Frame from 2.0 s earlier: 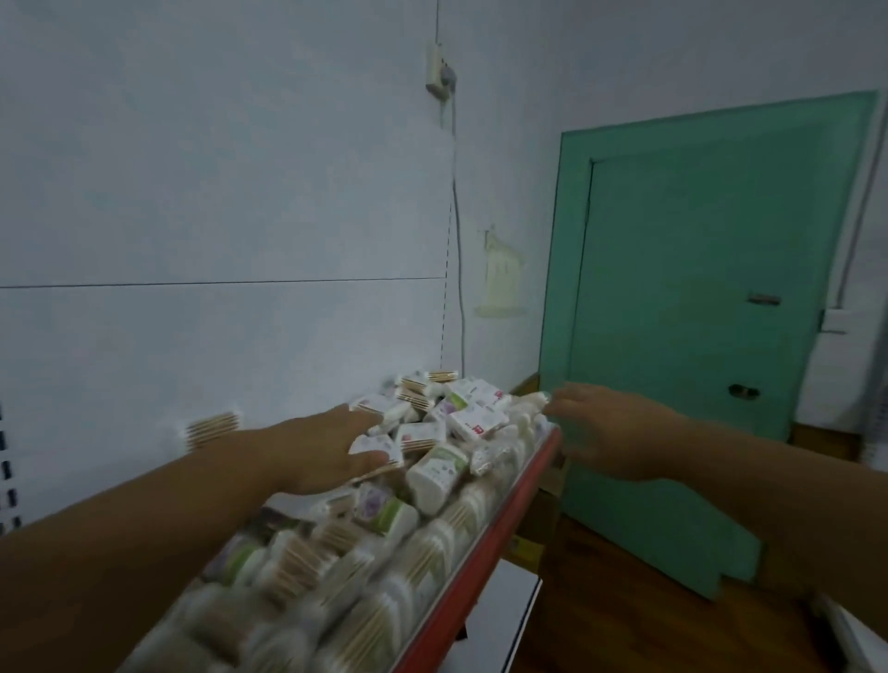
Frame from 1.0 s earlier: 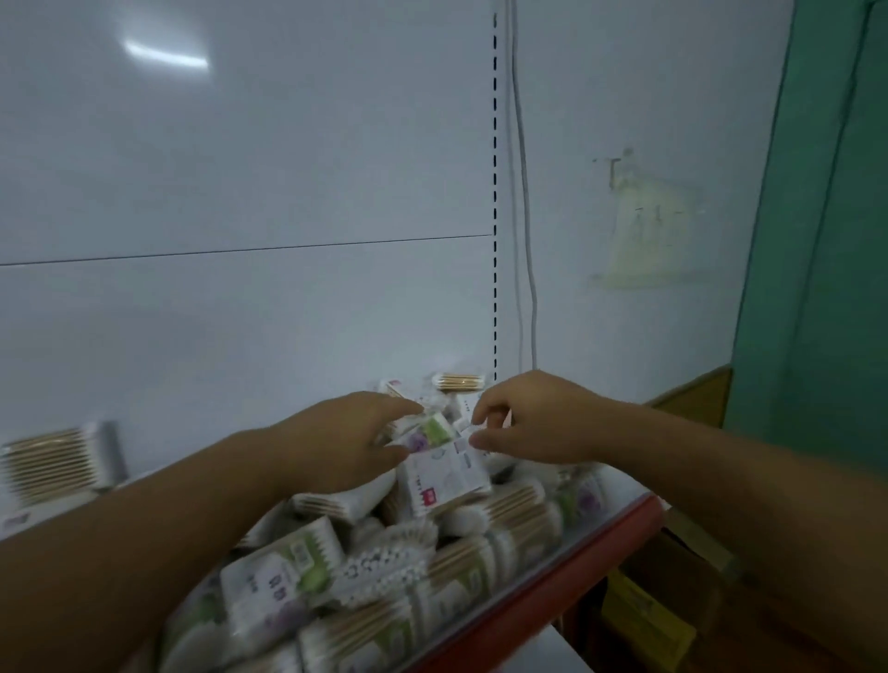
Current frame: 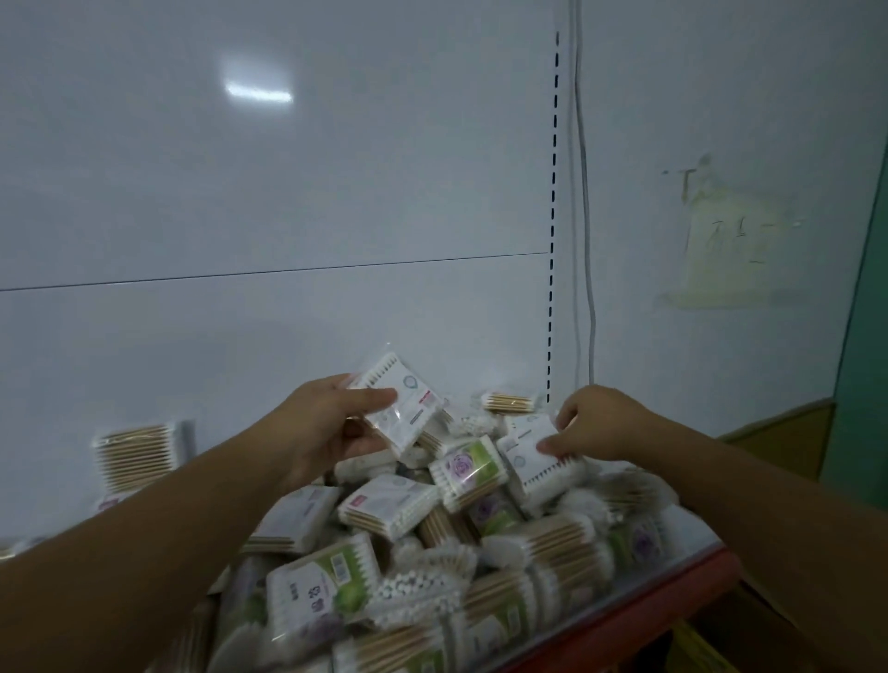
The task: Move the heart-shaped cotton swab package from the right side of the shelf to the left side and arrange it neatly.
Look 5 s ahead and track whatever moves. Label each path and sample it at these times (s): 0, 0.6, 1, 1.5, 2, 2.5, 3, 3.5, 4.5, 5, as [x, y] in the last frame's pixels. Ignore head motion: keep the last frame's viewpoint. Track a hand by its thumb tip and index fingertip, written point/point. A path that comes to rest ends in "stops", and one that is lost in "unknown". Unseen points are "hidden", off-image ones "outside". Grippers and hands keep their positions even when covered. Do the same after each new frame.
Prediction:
white cotton swab pack with heart logo: [400, 400] [320, 430] hidden hidden hidden hidden hidden hidden hidden hidden
white cotton swab pack with heart logo: [538, 458] [367, 437] [261, 426] outside hidden hidden hidden hidden hidden hidden
white cotton swab pack with heart logo: [388, 505] [388, 505] [365, 500] outside hidden hidden hidden hidden hidden hidden
left hand: [395, 402]/[397, 394] [353, 408]/[378, 410] [244, 431]/[262, 421] outside/[31, 442] unknown
right hand: [535, 446]/[565, 438] [343, 407]/[357, 360] [364, 520]/[396, 487] outside/[15, 406] unknown

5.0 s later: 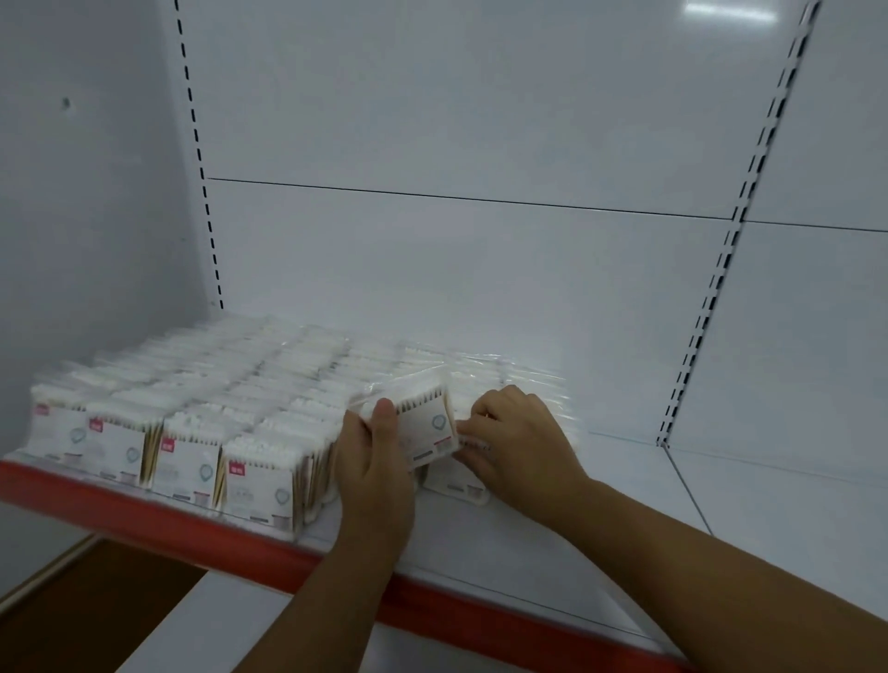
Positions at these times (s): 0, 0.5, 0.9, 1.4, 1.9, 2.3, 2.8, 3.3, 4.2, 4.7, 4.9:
white cotton swab pack with heart logo: [420, 423] [561, 429] [535, 479] stops
left hand: [377, 399]/[398, 413] [511, 439]/[513, 393] [475, 482]/[499, 400] [484, 469]/[482, 408] [493, 450]/[479, 378] outside outside outside outside outside outside
right hand: [456, 445]/[466, 439] [555, 421]/[571, 394] [525, 503]/[536, 433] [525, 498]/[535, 428] [608, 502]/[634, 415] outside unknown

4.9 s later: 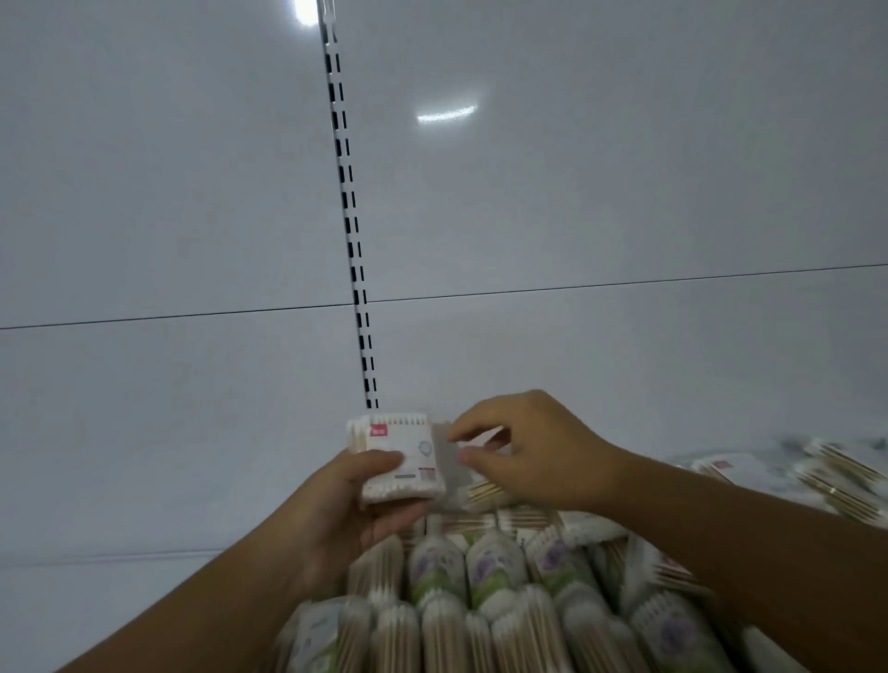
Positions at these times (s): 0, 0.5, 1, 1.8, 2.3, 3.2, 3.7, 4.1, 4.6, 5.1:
white cotton swab pack with heart logo: [358, 441] [242, 459] hidden hidden hidden outside outside outside outside outside
white cotton swab pack with heart logo: [402, 454] [288, 471] outside outside outside outside outside hidden hidden hidden
white cotton swab pack with heart logo: hidden [380, 440] outside outside outside outside hidden hidden hidden hidden
left hand: [407, 468]/[420, 453] [289, 485]/[308, 468] outside outside outside outside outside outside outside outside
right hand: [452, 449]/[435, 430] [412, 425]/[384, 417] outside outside outside outside outside outside outside outside

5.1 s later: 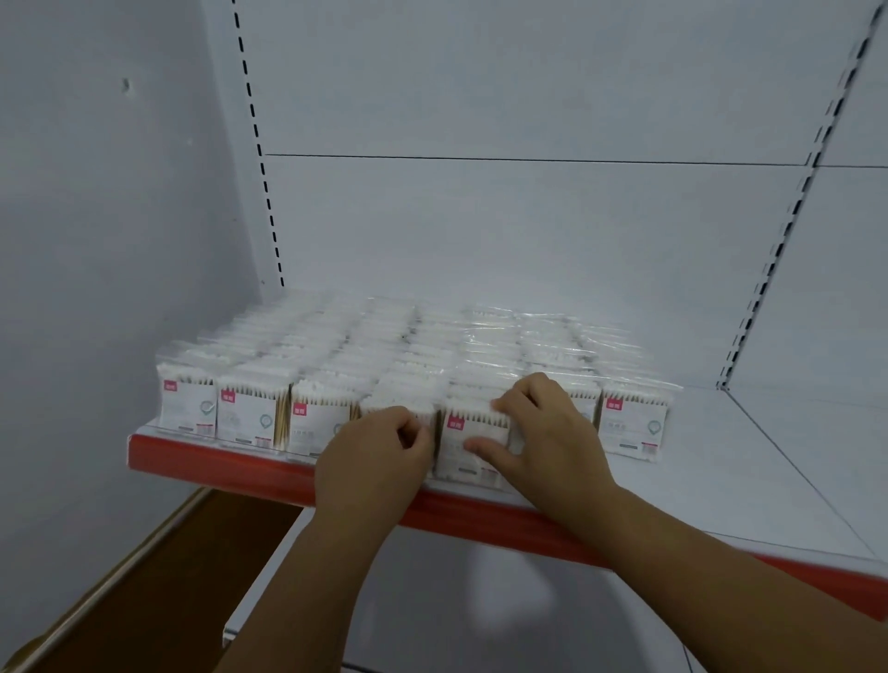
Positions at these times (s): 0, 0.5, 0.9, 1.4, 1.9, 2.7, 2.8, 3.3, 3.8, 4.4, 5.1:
left hand: [423, 417]/[419, 446] [588, 364]/[588, 372] outside outside outside outside outside outside outside outside outside
right hand: [465, 445]/[495, 414] [645, 401]/[640, 393] outside outside outside outside outside outside outside outside outside

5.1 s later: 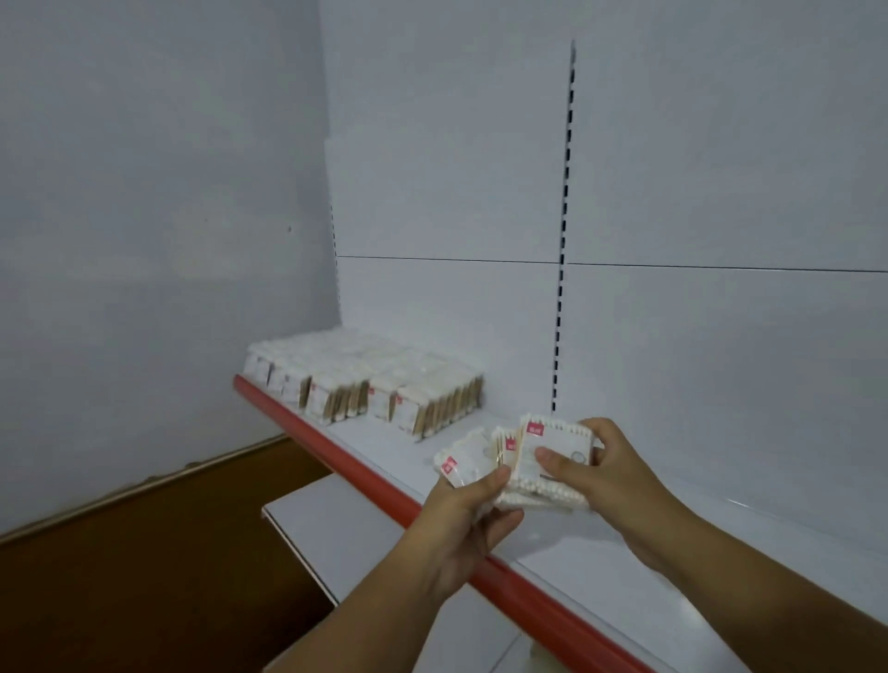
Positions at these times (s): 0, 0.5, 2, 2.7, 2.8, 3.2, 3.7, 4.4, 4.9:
white cotton swab pack with heart logo: [465, 462] [281, 354] [332, 365] [363, 392] [347, 393] [345, 399] hidden hidden hidden
white cotton swab pack with heart logo: [506, 451] [338, 357] [388, 412] hidden hidden hidden hidden hidden hidden
white cotton swab pack with heart logo: [552, 458] [408, 371] hidden [312, 392] [312, 392] [312, 392] hidden hidden hidden
left hand: [518, 478]/[513, 457] [320, 362]/[321, 361] [312, 376]/[351, 366] [331, 391]/[327, 394] [338, 405]/[332, 407] [349, 411]/[352, 405] [546, 369]/[565, 343] unknown
right hand: [534, 452]/[557, 433] [394, 381]/[413, 347] [369, 398]/[410, 387] [350, 396]/[367, 382] [352, 402]/[367, 392] [355, 392]/[373, 375] [531, 465]/[557, 416] unknown

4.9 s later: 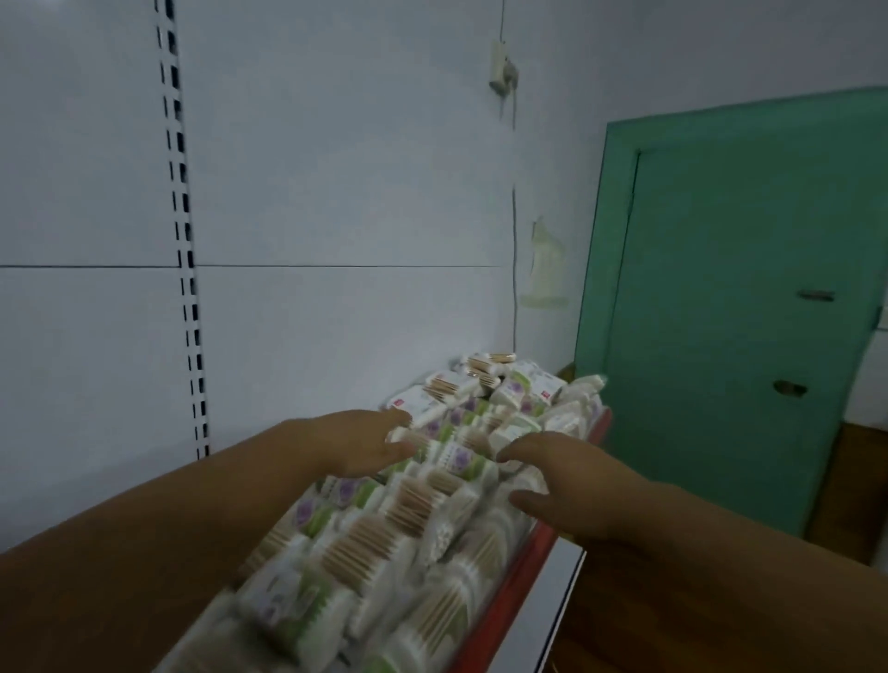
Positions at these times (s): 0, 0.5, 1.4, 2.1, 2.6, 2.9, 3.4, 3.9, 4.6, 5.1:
white cotton swab pack with heart logo: [415, 405] [430, 399] [302, 412] [337, 356] [282, 377] [103, 445] hidden hidden hidden hidden
white cotton swab pack with heart logo: hidden hidden [412, 406] [416, 348] [376, 366] [224, 431] hidden hidden hidden hidden
white cotton swab pack with heart logo: hidden hidden hidden [461, 381] [443, 352] [324, 390] hidden hidden hidden hidden
left hand: [419, 442]/[414, 414] [383, 392]/[399, 412] [365, 402]/[362, 394] [438, 358]/[412, 346] [399, 376]/[375, 363] [309, 445]/[281, 399] unknown
right hand: [501, 492]/[485, 446] [466, 381]/[479, 387] [430, 400]/[421, 400] [479, 366]/[464, 352] [449, 354]/[443, 350] [316, 429]/[282, 409] unknown

